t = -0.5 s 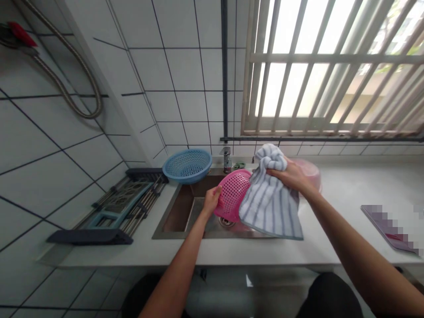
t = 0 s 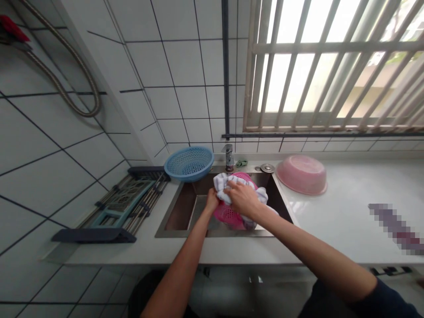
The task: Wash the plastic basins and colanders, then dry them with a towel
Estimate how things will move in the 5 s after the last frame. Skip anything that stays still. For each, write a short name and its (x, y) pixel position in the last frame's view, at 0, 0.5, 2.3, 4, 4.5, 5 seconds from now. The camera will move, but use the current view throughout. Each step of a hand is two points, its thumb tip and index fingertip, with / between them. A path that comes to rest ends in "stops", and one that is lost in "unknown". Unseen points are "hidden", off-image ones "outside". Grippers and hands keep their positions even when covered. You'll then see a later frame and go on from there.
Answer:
pink plastic colander: (237, 201) (238, 198) (235, 175) (240, 189) (230, 187) (221, 186)
white and gray striped towel: (237, 192) (253, 192) (236, 229) (274, 181) (231, 184) (243, 202)
left hand: (222, 183)/(222, 193) (219, 182)/(223, 190) (194, 179)/(216, 172) (209, 189)/(222, 198) unknown
right hand: (231, 198)/(228, 196) (250, 175)/(247, 172) (254, 234)/(236, 220) (261, 159)/(266, 163) (229, 206)/(223, 202) (258, 216)/(244, 211)

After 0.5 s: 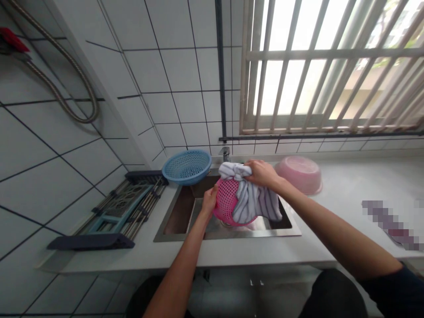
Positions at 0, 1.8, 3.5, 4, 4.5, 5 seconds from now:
pink plastic colander: (236, 200) (233, 176) (238, 191) (227, 189) (219, 188) (226, 193)
white and gray striped towel: (250, 193) (234, 229) (271, 182) (228, 186) (241, 202) (268, 188)
left hand: (217, 184)/(221, 192) (193, 181)/(214, 174) (207, 191)/(220, 199) unknown
right hand: (247, 176)/(244, 173) (252, 234)/(234, 221) (258, 161)/(262, 164) (227, 207)/(221, 204) (255, 216)/(242, 212) (262, 169)/(257, 166)

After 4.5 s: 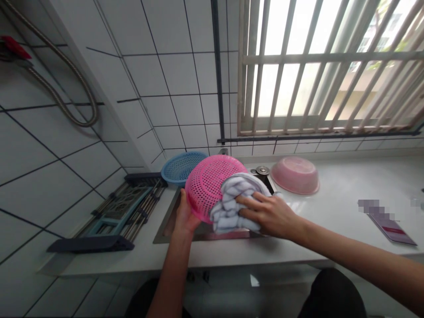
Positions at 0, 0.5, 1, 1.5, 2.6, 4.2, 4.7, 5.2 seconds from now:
pink plastic colander: (217, 189) (225, 194) (217, 198) (208, 203) (219, 180) (229, 176) (221, 202) (250, 210)
white and gray striped towel: (238, 203) (266, 188) (212, 218) (227, 198) (247, 203) (249, 214) (253, 215) (241, 227)
left hand: (187, 188)/(197, 183) (195, 194)/(204, 188) unknown
right hand: (253, 216)/(240, 212) (259, 170)/(255, 167) (226, 237)/(211, 220) (227, 177)/(224, 172) (256, 184)/(260, 180) (254, 221)/(246, 222) (263, 195)/(260, 175) (232, 228)/(232, 226)

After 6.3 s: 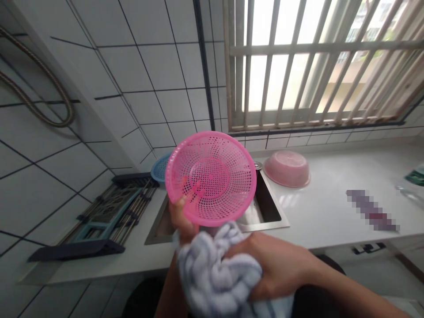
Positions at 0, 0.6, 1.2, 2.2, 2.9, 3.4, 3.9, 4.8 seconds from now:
pink plastic colander: (211, 178) (227, 170) (287, 132) hidden (289, 168) (289, 168) (289, 168) hidden
blue plastic colander: (161, 170) (161, 170) (161, 170) (161, 170) (161, 170) (161, 170) (171, 168) (181, 157)
white and gray striped towel: (222, 272) (267, 266) (317, 211) (263, 190) (244, 217) (261, 216) (263, 219) hidden
left hand: (182, 194)/(179, 177) (195, 203)/(193, 182) (219, 199)/(215, 183) (223, 216)/(229, 191) (216, 193)/(220, 183) unknown
right hand: (246, 293)/(229, 277) (275, 223)/(264, 210) (312, 169)/(315, 169) (274, 157)/(273, 156) (248, 203)/(246, 192) (271, 205)/(257, 190) (271, 208)/(257, 197) unknown

